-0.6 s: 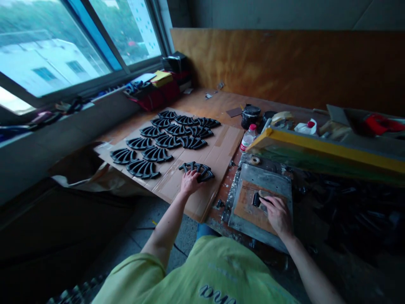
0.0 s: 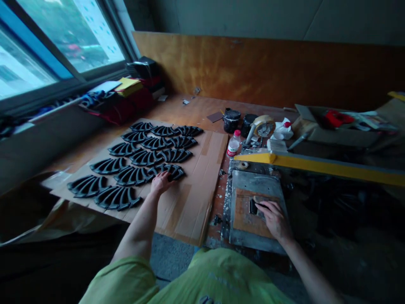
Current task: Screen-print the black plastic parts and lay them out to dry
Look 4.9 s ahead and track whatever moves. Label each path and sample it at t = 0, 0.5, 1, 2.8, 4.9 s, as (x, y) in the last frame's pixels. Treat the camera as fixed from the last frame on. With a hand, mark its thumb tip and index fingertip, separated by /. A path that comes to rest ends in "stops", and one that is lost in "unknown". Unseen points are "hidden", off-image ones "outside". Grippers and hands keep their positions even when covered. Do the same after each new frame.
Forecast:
yellow-edged screen printing frame: (316, 169) (316, 169) (282, 219) (319, 161) (294, 154)
left hand: (174, 181)/(171, 175) (216, 154)/(217, 150) (240, 195)/(239, 195) (243, 158)/(247, 160) unknown
right hand: (264, 210)/(253, 205) (248, 219)/(245, 201) (301, 201)/(296, 198) (279, 200)/(282, 201) (309, 218)/(321, 212)

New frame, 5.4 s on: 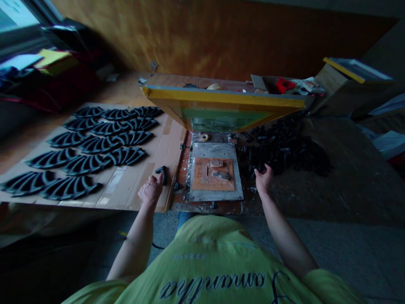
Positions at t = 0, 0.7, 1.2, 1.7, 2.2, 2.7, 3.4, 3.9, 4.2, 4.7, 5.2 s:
yellow-edged screen printing frame: (221, 110) (226, 115) (214, 170) (214, 169) (213, 170) (229, 111) (232, 109) (232, 109) (231, 108) (216, 169) (215, 168)
ink-covered squeegee: hidden hidden (215, 148) (216, 176) (213, 154) hidden hidden hidden hidden (213, 148) (215, 175)
black plastic part: (163, 174) (157, 174) (147, 175) stops
black plastic part: (260, 169) (211, 170) hidden hidden hidden (215, 170) (186, 172) (161, 174) (157, 174) (141, 177) (141, 177)
black plastic part: hidden hidden hidden hidden hidden hidden (252, 167) (257, 166) (211, 170) hidden hidden
left hand: (163, 174)/(157, 182) (163, 114)/(178, 128) (190, 169)/(186, 162) (190, 170)/(188, 165) (189, 168)/(186, 162) (166, 116)/(181, 122) unknown
right hand: (255, 169)/(263, 162) (219, 173)/(211, 170) (219, 151)/(219, 140) (220, 175)/(215, 177) (212, 163)/(208, 155) (230, 158)/(233, 159) (249, 170)/(249, 165) (256, 167)/(253, 161) (218, 170)/(210, 168) (233, 149)/(232, 141) (222, 175)/(217, 177)

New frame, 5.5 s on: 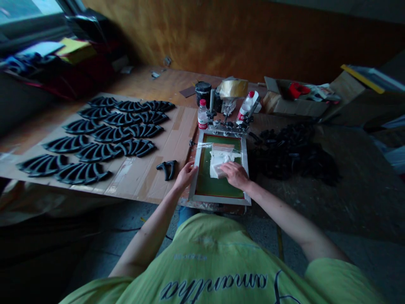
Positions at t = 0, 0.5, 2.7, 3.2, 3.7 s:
yellow-edged screen printing frame: (221, 167) (225, 165) (229, 162) (221, 168) (222, 168)
ink-covered squeegee: (221, 170) (226, 135) (226, 135) (222, 157) (221, 171)
left hand: (198, 166)/(197, 163) (193, 151)/(196, 152) (190, 146)/(198, 151) (199, 168)/(196, 162) (198, 168)/(196, 162)
right hand: (227, 171)/(221, 171) (244, 136)/(246, 128) (251, 152)/(247, 153) (225, 165)/(222, 167) (225, 173)/(221, 174)

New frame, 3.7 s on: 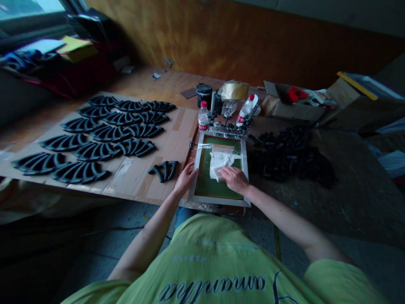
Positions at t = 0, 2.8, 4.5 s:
yellow-edged screen printing frame: (221, 169) (228, 163) (241, 138)
ink-covered squeegee: (221, 172) (237, 124) (237, 124)
left hand: (198, 169)/(196, 163) (188, 147)/(196, 151) (180, 121)/(199, 125)
right hand: (225, 174)/(221, 175) (253, 151)/(248, 152) (245, 154)/(246, 157)

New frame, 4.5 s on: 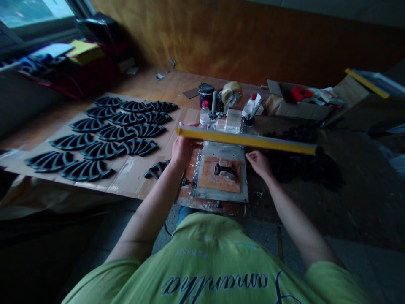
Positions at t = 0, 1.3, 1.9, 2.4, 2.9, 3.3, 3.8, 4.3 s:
yellow-edged screen printing frame: (240, 138) (252, 113) (252, 113) (252, 113) (252, 113) (252, 113) (232, 156) (222, 168)
ink-covered squeegee: (234, 121) (234, 121) (234, 121) (234, 121) (234, 121) (234, 121) (234, 121) (225, 151)
fanned bunch of black plastic parts: hidden (161, 172) (157, 170) (153, 167) (128, 166) stops
black plastic part: hidden (245, 158) (219, 169) (219, 169) (220, 169) (220, 168) hidden hidden
left hand: (180, 121)/(199, 124) (157, 172)/(156, 180) (175, 174)/(168, 171) (167, 178)/(162, 171) (136, 177)/(133, 170) (166, 147)/(162, 140) (191, 135)/(198, 141) (200, 168)/(197, 160)
right hand: (246, 154)/(247, 157) (247, 164)/(247, 158) (226, 170)/(220, 167) (227, 170)/(220, 167) (227, 169)/(221, 167) (213, 186)/(210, 175) (253, 154)/(250, 150) (225, 159)/(224, 158)

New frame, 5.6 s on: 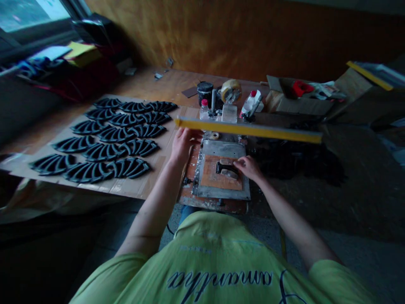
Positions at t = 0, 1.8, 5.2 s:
yellow-edged screen printing frame: (240, 130) (226, 165) (247, 107)
left hand: (189, 121)/(198, 125) (191, 155)/(197, 156) (178, 105)/(194, 108)
right hand: (237, 160)/(240, 161) (255, 149)/(251, 143) (227, 170)/(220, 166)

